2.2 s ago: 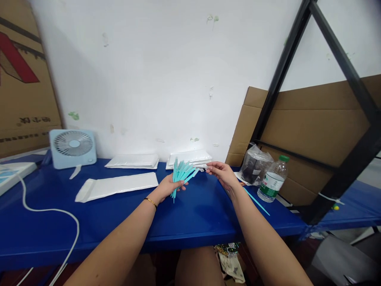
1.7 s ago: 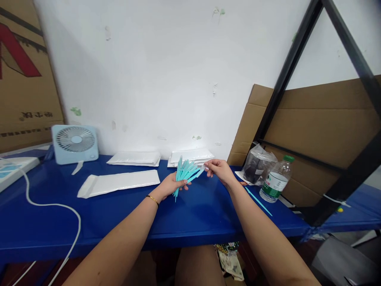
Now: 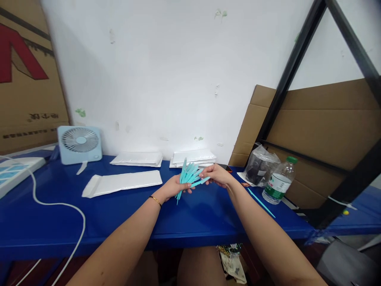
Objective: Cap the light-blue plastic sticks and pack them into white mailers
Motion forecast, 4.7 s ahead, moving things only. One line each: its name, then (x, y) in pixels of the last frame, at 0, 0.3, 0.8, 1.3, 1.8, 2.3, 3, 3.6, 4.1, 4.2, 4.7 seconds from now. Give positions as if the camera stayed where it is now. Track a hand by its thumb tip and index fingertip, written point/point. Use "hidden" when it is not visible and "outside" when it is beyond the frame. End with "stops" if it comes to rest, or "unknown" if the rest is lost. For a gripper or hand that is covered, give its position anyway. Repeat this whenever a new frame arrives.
bunch of light-blue plastic sticks: (188, 176) (189, 176) (188, 176) (188, 175) (187, 172) (196, 179) (201, 189) (215, 187) (222, 188) (224, 191) (228, 191)
white padded mailer: (123, 182) (123, 182) (123, 182) (123, 182) (123, 182) (123, 182) (123, 182) (157, 212) (178, 224) (181, 224) (184, 207)
left hand: (193, 185)/(193, 182) (193, 184)/(192, 184) (192, 183)/(190, 183) (192, 183)/(191, 183) (193, 178)/(192, 182) (202, 196)/(198, 195) (208, 211)/(201, 208) (157, 216)/(156, 215) (167, 261)/(196, 208) (173, 259)/(201, 212) (193, 221)/(197, 199)
right hand: (200, 175)/(201, 178) (212, 171)/(211, 171) (216, 168)/(215, 167) (215, 173)/(212, 169) (206, 179)/(202, 163) (189, 177)/(192, 173) (193, 193)/(193, 192) (207, 180)/(204, 178) (219, 177)/(215, 186) (222, 178)/(217, 188) (225, 178)/(222, 189)

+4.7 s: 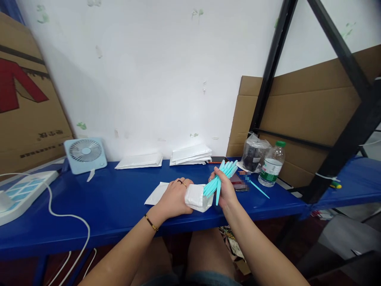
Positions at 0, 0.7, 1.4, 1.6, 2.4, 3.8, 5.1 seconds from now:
bunch of light-blue plastic sticks: (220, 179) (215, 162) (196, 148) (193, 137) hidden hidden hidden
white padded mailer: (182, 196) (185, 188) (183, 172) (179, 170) (121, 152) (173, 195) (179, 192)
light-blue plastic stick: hidden hidden (165, 162) (165, 162) (114, 191) (196, 193) hidden
left hand: (191, 208)/(194, 189) (197, 193)/(192, 176) (192, 164)/(190, 154) (187, 159)/(186, 151) (126, 136)/(120, 129) (157, 191)/(150, 180) (180, 210)/(183, 211)
right hand: (216, 168)/(214, 178) (207, 155)/(205, 163) (183, 143)/(186, 145) (184, 138)/(186, 138) (127, 196)/(126, 200) (202, 194)/(200, 194) (192, 210)/(191, 210)

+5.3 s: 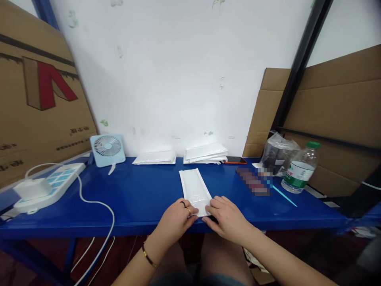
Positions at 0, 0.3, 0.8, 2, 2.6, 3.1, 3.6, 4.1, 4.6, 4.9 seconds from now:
white padded mailer: (195, 191) (192, 186) (155, 150) (153, 154) stops
white padded mailer: (205, 150) (205, 150) (205, 150) (185, 180) (186, 157) (176, 154) (181, 148) (150, 182) stops
bunch of light-blue plastic sticks: hidden hidden hidden hidden hidden (211, 174) (205, 176) (208, 173) (203, 172) (206, 177)
left hand: (197, 217)/(199, 214) (192, 199)/(194, 198) (158, 198)/(159, 189) (172, 166)/(179, 167) (195, 150)/(187, 146) (185, 148)/(176, 145) (193, 148)/(186, 133) (196, 172)/(196, 164) (198, 177)/(201, 177) (196, 176)/(197, 178)
right hand: (205, 217)/(209, 215) (204, 198)/(206, 202) (164, 145)/(167, 149) (212, 192)/(204, 192) (210, 171)/(203, 171) (217, 165)/(218, 171) (212, 166)/(214, 172) (212, 177)/(207, 175) (210, 182)/(205, 180) (213, 169)/(210, 170)

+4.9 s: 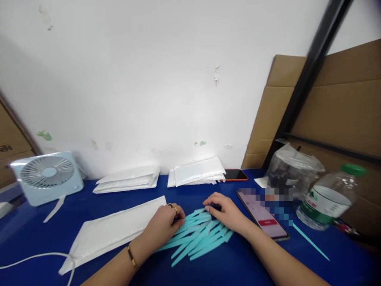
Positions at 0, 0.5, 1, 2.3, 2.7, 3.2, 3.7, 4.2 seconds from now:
bunch of light-blue plastic sticks: (198, 234) (197, 249) stops
left hand: (182, 220)/(184, 221) (178, 211)/(179, 209) (183, 218)/(180, 222) (184, 227)/(180, 230) (186, 238)/(181, 235) (187, 222)/(183, 222) (179, 221)/(177, 225) (186, 236)/(182, 237)
right hand: (208, 208)/(204, 207) (203, 203)/(203, 201) (204, 214)/(205, 213) (208, 225)/(210, 221) (204, 227)/(205, 223) (213, 225)/(213, 219) (212, 215)/(214, 213) (207, 240)/(208, 234)

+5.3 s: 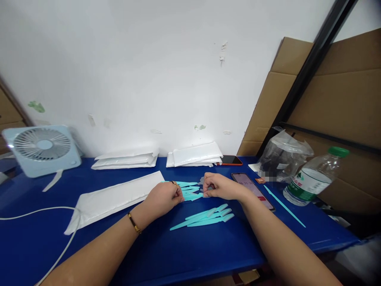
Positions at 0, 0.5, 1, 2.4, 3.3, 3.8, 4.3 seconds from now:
light-blue plastic stick: (211, 221) (211, 221) (211, 221) (211, 222) (183, 173) (185, 173) (186, 176)
clear plastic cap: hidden hidden hidden hidden (211, 174) (208, 167) (206, 167)
left hand: (181, 199)/(178, 202) (191, 209)/(186, 207) (183, 199)/(180, 197) (194, 219)/(191, 210) (178, 179)/(176, 182) (176, 176)/(176, 189) (177, 176)/(172, 191)
right hand: (206, 195)/(207, 194) (212, 215)/(210, 209) (221, 205)/(220, 199) (227, 215)/(224, 206) (212, 175)/(208, 171) (213, 164)/(210, 166) (213, 166)/(212, 167)

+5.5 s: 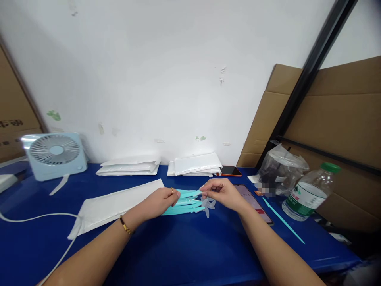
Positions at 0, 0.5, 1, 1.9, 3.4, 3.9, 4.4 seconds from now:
light-blue plastic stick: (189, 193) (185, 230) stops
light-blue plastic stick: hidden hidden (187, 199) (188, 196) (186, 231) stops
light-blue plastic stick: hidden hidden hidden hidden (191, 192) (190, 207) (193, 215)
clear plastic cap: (201, 191) (204, 225) stops
left hand: (181, 193)/(173, 206) (185, 217)/(181, 215) (178, 200)/(177, 203) (182, 196)/(179, 207) (180, 196)/(177, 199) (183, 207)/(180, 209) (180, 216)/(179, 214)
right hand: (206, 192)/(203, 192) (208, 205)/(205, 203) (212, 198)/(209, 201) (205, 196)/(200, 197) (210, 185)/(214, 185) (208, 197)/(208, 197) (218, 212)/(215, 211)

